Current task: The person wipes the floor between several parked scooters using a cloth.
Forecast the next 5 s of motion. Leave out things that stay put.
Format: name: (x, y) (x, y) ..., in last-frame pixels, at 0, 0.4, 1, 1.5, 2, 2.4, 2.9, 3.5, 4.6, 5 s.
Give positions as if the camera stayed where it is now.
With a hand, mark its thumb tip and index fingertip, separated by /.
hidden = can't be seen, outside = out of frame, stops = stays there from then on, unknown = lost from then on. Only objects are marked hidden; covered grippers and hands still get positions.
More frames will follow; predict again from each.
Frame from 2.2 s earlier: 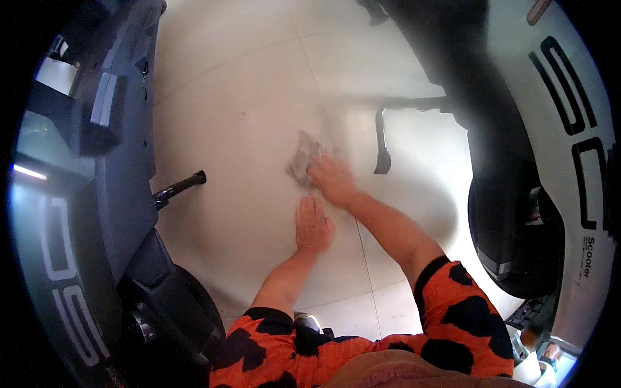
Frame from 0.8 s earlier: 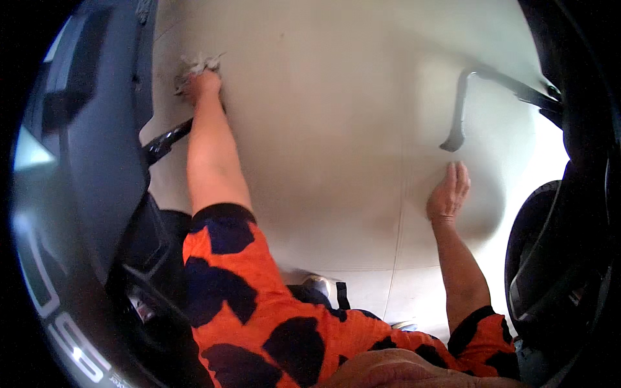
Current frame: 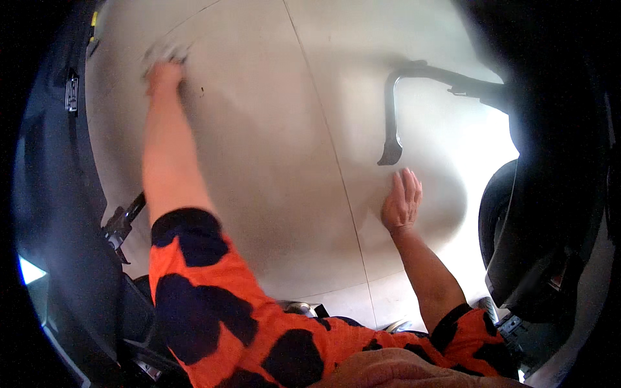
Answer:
crumpled gray cloth: (165, 58) (229, 100) (363, 198) (388, 235) (399, 250) (427, 255) (409, 313) (424, 317) (455, 268) (408, 330)
left hand: (180, 63)/(175, 65) (292, 25)/(287, 13) (345, 222)/(358, 208) (372, 239)/(386, 228) (376, 260)/(393, 238) (374, 258)/(396, 235) (371, 262)/(405, 234) (408, 273)/(438, 249) (407, 265)/(444, 242) (405, 259)/(443, 238)
right hand: (397, 191)/(396, 173) (394, 191)/(393, 172) (383, 169)/(384, 151) (430, 287)/(428, 276) (379, 281)/(386, 264) (411, 267)/(418, 261) (401, 313)/(408, 315) (427, 317)/(428, 318) (447, 273)/(453, 271) (406, 330)/(411, 332)

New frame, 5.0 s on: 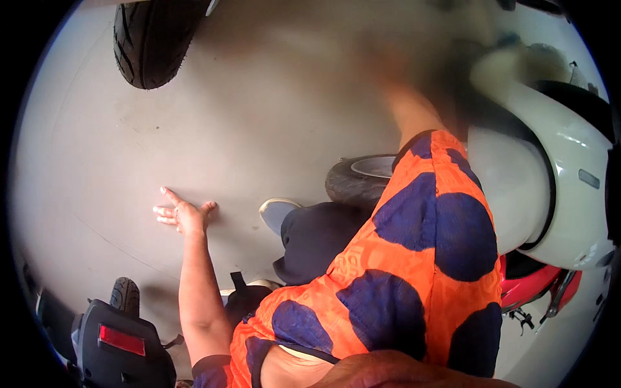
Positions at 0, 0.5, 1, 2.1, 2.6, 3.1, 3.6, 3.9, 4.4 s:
crumpled gray cloth: (374, 50) (327, 21) (260, 61) (369, 113) (261, 133) (229, 162) (233, 150) (236, 142) (241, 127)
right hand: (373, 54)/(379, 42) (308, 37)/(319, 30) (293, 66)/(278, 54) (376, 111)/(369, 107) (256, 123)/(255, 116) (292, 157)/(276, 166) (186, 141)/(179, 143) (235, 108)/(212, 93) (284, 85)/(272, 76)

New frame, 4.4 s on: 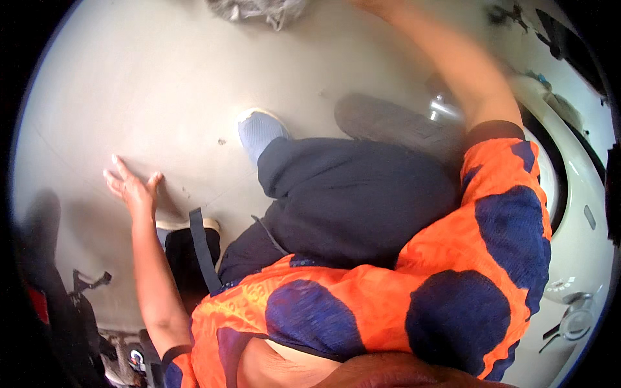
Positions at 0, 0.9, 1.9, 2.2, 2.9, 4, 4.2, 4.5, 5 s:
crumpled gray cloth: (257, 10) (257, 10) (169, 100) (177, 82) (166, 104) (226, 100) (201, 84) (216, 150) (208, 182)
left hand: (156, 175)/(116, 154) (156, 179)/(115, 159) (155, 153)/(120, 142) (179, 116)/(169, 95) (159, 119)/(135, 115) (209, 114)/(210, 109) (208, 107)/(207, 100) (206, 163)/(208, 153) (191, 188)/(186, 179)
right hand: outside (313, 68)/(318, 64) (221, 45)/(205, 35) outside (213, 32)/(193, 24) (226, 19)/(212, 8) (226, 16)/(214, 6) (227, 13)/(218, 4) (219, 9)/(217, 1)

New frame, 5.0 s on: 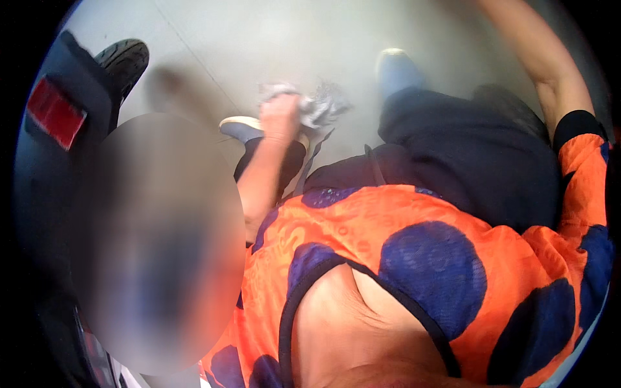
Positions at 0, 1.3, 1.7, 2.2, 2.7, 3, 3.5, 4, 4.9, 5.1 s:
crumpled gray cloth: (309, 103) (176, 112) (167, 56) (356, 8) (427, 68) (445, 70) hidden hidden (490, 153) hidden
left hand: (287, 102)/(287, 92) (150, 107)/(154, 118) (165, 55)/(156, 61) (362, 27)/outside outside outside outside outside (400, 86)/(428, 44) (395, 84)/(426, 41)
right hand: outside outside outside outside (415, 71)/(438, 69) (445, 83)/(455, 76) (478, 137)/(484, 142) (474, 127)/(483, 130) (477, 155)/(485, 156) (485, 166)/(487, 166)

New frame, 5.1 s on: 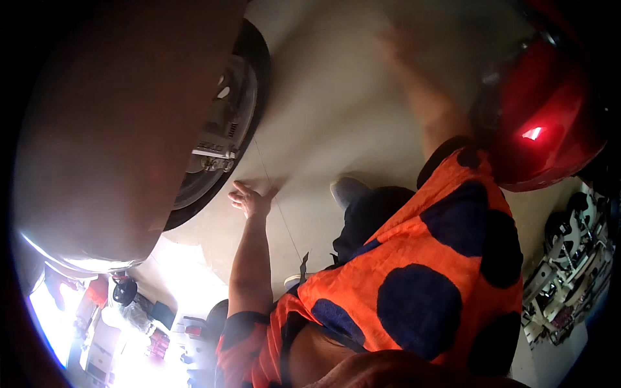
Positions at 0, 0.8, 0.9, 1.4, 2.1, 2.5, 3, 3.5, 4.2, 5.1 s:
crumpled gray cloth: hidden hidden hidden hidden hidden (387, 115) (411, 143) (431, 169) (272, 130) (219, 196)
left hand: (275, 195)/(233, 184) (269, 202)/(225, 193) (270, 202)/(226, 192) (271, 202)/(227, 194) (268, 198)/(228, 190) (266, 199)/(225, 190) (266, 199)/(224, 189) (269, 196)/(224, 187) (238, 293)/(223, 280) (245, 273)/(236, 263)
right hand: (373, 36)/(373, 31) (390, 9)/(396, 6) outside (343, 7)/(343, 2) (410, 70)/(413, 61) (386, 123)/(380, 113) (374, 34)/(379, 20) (401, 162)/(417, 153) (302, 131)/(281, 130) (238, 189)/(222, 191)

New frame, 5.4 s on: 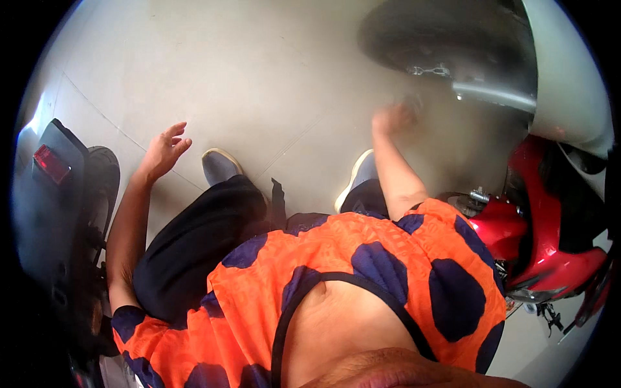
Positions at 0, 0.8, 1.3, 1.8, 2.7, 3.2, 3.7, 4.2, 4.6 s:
crumpled gray cloth: (409, 107) (376, 107) (188, 9) outside (120, 31) outside outside outside (238, 0)
left hand: (188, 139)/(183, 122) (191, 142)/(187, 127) (204, 127)/(195, 103) (229, 81)/(229, 54) (227, 86)/(227, 60) (233, 88)/(232, 65) (221, 96)/(221, 68) (220, 97)/(222, 70) (213, 93)/(213, 65)
right hand: (384, 99)/(397, 93) (349, 115)/(371, 104) (214, 18)/(206, 6) (232, 4)/outside (141, 29)/(133, 27) outside outside (190, 7)/(185, 5) (242, 28)/(230, 20)

